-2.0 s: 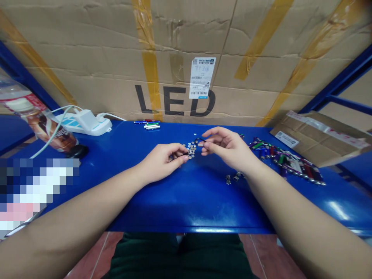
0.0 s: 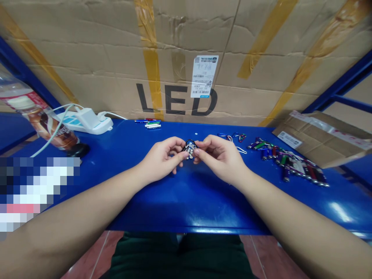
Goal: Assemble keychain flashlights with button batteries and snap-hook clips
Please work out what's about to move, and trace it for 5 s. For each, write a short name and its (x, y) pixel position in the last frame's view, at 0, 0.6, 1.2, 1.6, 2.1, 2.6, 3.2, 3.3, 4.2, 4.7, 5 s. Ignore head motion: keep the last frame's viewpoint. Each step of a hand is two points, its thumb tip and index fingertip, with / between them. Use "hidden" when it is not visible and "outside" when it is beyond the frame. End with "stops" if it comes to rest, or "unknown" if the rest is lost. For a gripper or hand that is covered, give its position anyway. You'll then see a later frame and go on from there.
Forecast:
black mini flashlight: (185, 150) (204, 149) (261, 136) (257, 131) (254, 139) hidden hidden hidden hidden hidden hidden
black snap-hook clip: (192, 144) (216, 139) (264, 128) (269, 124) hidden hidden hidden hidden hidden hidden hidden
left hand: (192, 155)/(187, 149) (188, 160)/(190, 153) (185, 161)/(188, 156) (185, 161)/(187, 158) (185, 162)/(187, 159) (185, 163)/(188, 160) (185, 161)/(187, 159) (184, 159)/(185, 157) (155, 139)/(154, 130) (157, 131)/(155, 115) (159, 128)/(154, 118)
right hand: (193, 152)/(200, 152) (221, 135)/(220, 134) (265, 127)/(266, 126) (271, 123)/(273, 119) (259, 130)/(257, 130) (245, 139)/(248, 138) (250, 141)/(245, 137) stops

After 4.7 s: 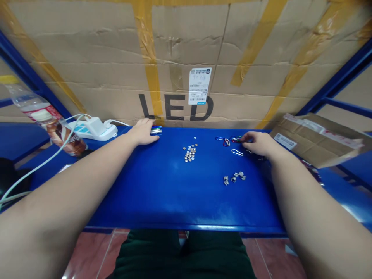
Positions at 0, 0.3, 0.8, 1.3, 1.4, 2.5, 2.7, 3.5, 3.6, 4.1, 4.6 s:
bunch of colored flashlight tubes: (155, 129) (156, 129) (157, 129) (157, 132) (159, 134) (164, 142) stops
left hand: (159, 136)/(156, 121) (160, 133)/(155, 123) (161, 132)/(154, 125) (161, 135)/(158, 130) (161, 137)/(160, 131) (162, 141)/(163, 143) (162, 141)/(161, 142) stops
right hand: (244, 144)/(241, 142) (245, 143)/(241, 141) (248, 142)/(243, 141) (245, 142)/(241, 141) (245, 142)/(241, 141) (279, 133)/(276, 131) (291, 136)/(288, 134) (288, 142)/(285, 144) (284, 144)/(282, 144) (266, 150)/(267, 147) (268, 152)/(267, 150)

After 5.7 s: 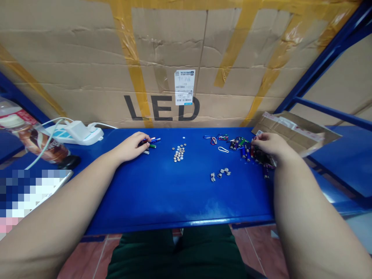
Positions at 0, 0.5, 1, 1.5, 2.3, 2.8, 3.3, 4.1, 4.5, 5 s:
left hand: (150, 144)/(151, 142) (150, 144)/(151, 142) (150, 143)/(151, 143) (150, 143)/(151, 143) (150, 143)/(151, 143) (150, 143)/(151, 143) (150, 144)/(151, 142) (149, 144)/(151, 141) (148, 139)/(150, 139) (138, 127)/(144, 131)
right hand: (251, 143)/(255, 143) (264, 139)/(263, 137) unknown

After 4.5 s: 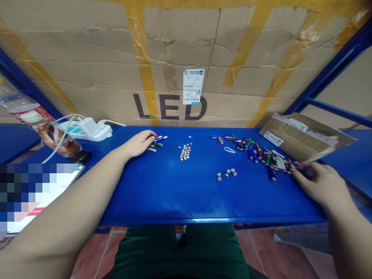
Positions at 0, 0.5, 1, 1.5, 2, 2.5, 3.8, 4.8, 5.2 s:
bunch of colored flashlight tubes: (156, 143) (153, 143) (159, 143) (157, 150) (151, 151) stops
left hand: (155, 137)/(157, 137) (145, 125)/(151, 129) (163, 147)/(166, 138) (159, 153)/(161, 145) (154, 154)/(155, 150) (153, 153)/(155, 149) (154, 154)/(157, 147) (152, 152)/(154, 148) (152, 151)/(155, 148)
right hand: (289, 170)/(297, 171) (290, 170)/(297, 171) (290, 170)/(297, 171) (290, 169)/(294, 169) (290, 169)/(294, 169) (290, 169)/(294, 169) (292, 167)/(294, 169) (302, 173)/(301, 170) (299, 173)/(298, 170)

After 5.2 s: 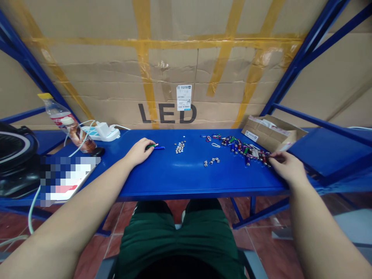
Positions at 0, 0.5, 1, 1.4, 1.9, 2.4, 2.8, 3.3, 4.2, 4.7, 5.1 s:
right hand: (269, 159)/(269, 158) (267, 159)/(268, 159) (266, 158)/(268, 159) (266, 158)/(268, 159) (265, 158)/(268, 159) (265, 158)/(268, 159) (265, 158)/(267, 159) (264, 158)/(267, 159) (232, 148)/(231, 147) (231, 150)/(229, 147) (234, 148)/(232, 144)

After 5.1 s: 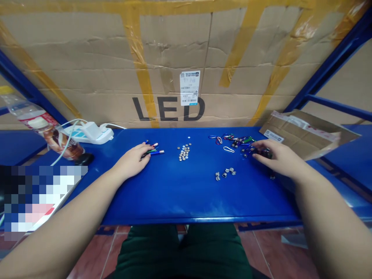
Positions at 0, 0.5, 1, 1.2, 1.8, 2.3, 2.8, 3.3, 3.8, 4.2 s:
bunch of colored flashlight tubes: (152, 150) (144, 151) stops
left hand: (150, 154)/(154, 148) (142, 143)/(140, 137) (118, 130)/(132, 136) (120, 130)/(134, 136) (129, 136)/(136, 139) (132, 138)/(137, 139) (134, 139)/(138, 140) stops
right hand: (253, 155)/(250, 148) (258, 156)/(257, 153) (258, 156)/(256, 153) (258, 155)/(256, 153) (263, 154)/(264, 147) (292, 162)/(293, 159) (284, 176)/(282, 167) (285, 176)/(279, 164) (283, 178)/(277, 166) (295, 175)/(298, 175)

